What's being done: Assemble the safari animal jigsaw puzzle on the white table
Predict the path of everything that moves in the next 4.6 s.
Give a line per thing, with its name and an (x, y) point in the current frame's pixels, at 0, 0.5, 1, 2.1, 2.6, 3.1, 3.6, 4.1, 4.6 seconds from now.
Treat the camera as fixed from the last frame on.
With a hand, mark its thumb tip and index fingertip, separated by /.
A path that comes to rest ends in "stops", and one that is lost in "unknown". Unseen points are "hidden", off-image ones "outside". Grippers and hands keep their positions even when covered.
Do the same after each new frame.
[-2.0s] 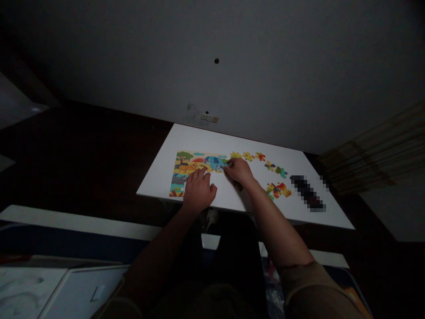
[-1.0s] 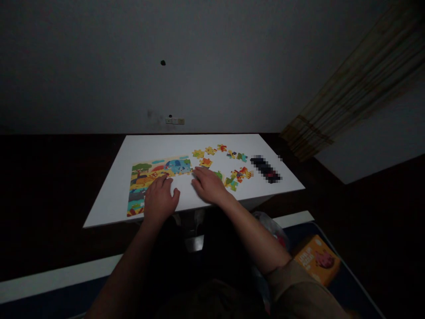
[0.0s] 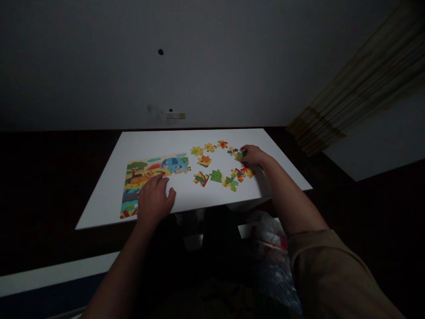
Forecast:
teal and green puzzle piece: (240, 156) (214, 168) (196, 171) (192, 175) (168, 189) (161, 194) (153, 199) (152, 200) (150, 202)
left hand: (172, 189)/(169, 179) (171, 190)/(169, 180) (169, 191)/(168, 182) (166, 192)/(167, 182) (119, 208)/(124, 194) (127, 209)/(131, 196) stops
right hand: (242, 160)/(241, 152) (217, 163)/(220, 160) (198, 170)/(196, 161) (196, 173)/(193, 167) (167, 186)/(170, 182) unknown

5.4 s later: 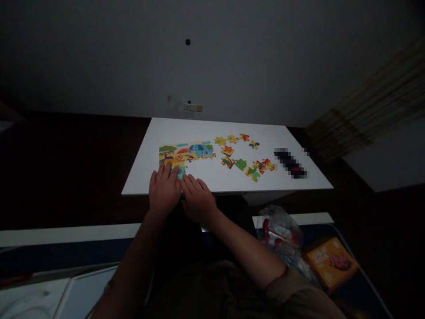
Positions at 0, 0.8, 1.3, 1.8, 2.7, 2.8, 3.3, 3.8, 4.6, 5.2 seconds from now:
green and yellow grass puzzle piece: (253, 174) (253, 174) (252, 175) (250, 173) (194, 177) (194, 177) (191, 178) (191, 179) (194, 178) (194, 178)
left hand: (178, 180)/(178, 169) (184, 179)/(183, 166) (178, 180)/(180, 167) (174, 183)/(178, 169) (175, 181)/(178, 172) (174, 181)/(178, 172) (174, 182)/(178, 172) (175, 182)/(178, 172) (188, 181)/(182, 170) (182, 179)/(182, 169)
right hand: (183, 201)/(180, 181) (236, 183)/(233, 178) (254, 179)/(259, 173) (251, 174)/(252, 171) (194, 174)/(193, 169) (194, 175)/(192, 170) (192, 175)/(191, 169) (189, 177)/(191, 171) (219, 182)/(214, 178) (268, 169)/(265, 164)

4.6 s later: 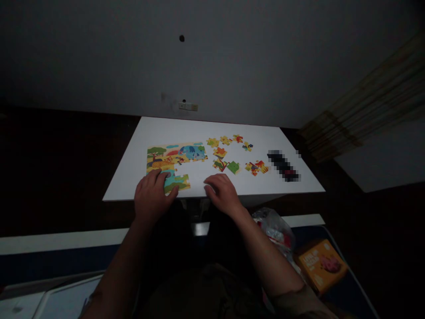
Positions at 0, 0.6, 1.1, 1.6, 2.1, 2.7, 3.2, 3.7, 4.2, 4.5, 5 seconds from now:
left hand: (176, 186)/(170, 174) (169, 184)/(170, 173) stops
right hand: (209, 187)/(204, 183) (260, 173)/(257, 168) (266, 169)/(264, 165) (266, 172)/(264, 165) (265, 171)/(262, 167) (263, 171)/(262, 167) (263, 171)/(262, 167) (262, 172)/(261, 167) (262, 172)/(260, 168) (261, 172)/(260, 168) (227, 147)/(224, 141)

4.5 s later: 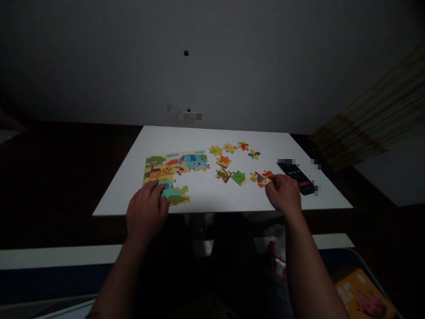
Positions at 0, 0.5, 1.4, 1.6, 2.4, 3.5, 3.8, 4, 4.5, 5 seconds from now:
yellow puzzle piece: (216, 151) (216, 151) (214, 147) (196, 183) (192, 193) stops
right hand: (272, 183)/(270, 179) (231, 155)/(227, 148) (214, 155)/(212, 152) (198, 187)/(198, 178) (194, 193)/(193, 183) (227, 192)/(222, 182) (228, 197)/(223, 192) (228, 198)/(223, 195) (233, 201)/(234, 208) (233, 197)/(235, 205)

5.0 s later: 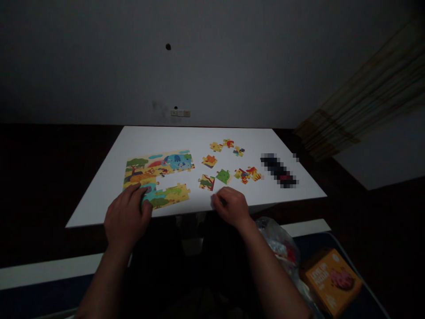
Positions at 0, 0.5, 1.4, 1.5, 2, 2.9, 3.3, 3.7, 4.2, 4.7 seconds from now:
left hand: (148, 201)/(148, 188) (149, 201)/(149, 188) (148, 202)/(150, 187) (148, 202)/(150, 187) (148, 200)/(149, 187) (149, 200)/(149, 187) (148, 200)/(149, 188) (148, 200)/(148, 188) (144, 203)/(146, 190) (140, 207)/(144, 193)
right hand: (216, 197)/(219, 204) (216, 196)/(219, 203) (216, 196)/(220, 203) (216, 196)/(220, 203) (217, 196)/(220, 203) (216, 196)/(220, 202) (216, 196)/(220, 203) (227, 181)/(225, 187) (238, 155)/(240, 150) (233, 155)/(231, 149)

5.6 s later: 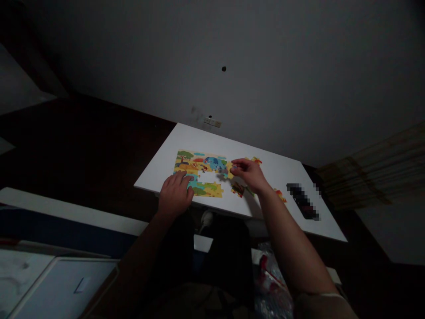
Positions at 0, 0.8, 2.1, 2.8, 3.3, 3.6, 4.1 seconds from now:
yellow puzzle piece with dark blue patch: (226, 171) (202, 173) (205, 173) stops
left hand: (191, 187)/(194, 178) (190, 188)/(193, 178) (203, 186)/(207, 175) (209, 183)/(212, 170) stops
right hand: (232, 170)/(232, 163) (205, 175)/(201, 170) (207, 195)/(203, 186) (245, 192)/(239, 192) (264, 192)/(262, 186) (262, 191)/(259, 187) (266, 192)/(261, 187)

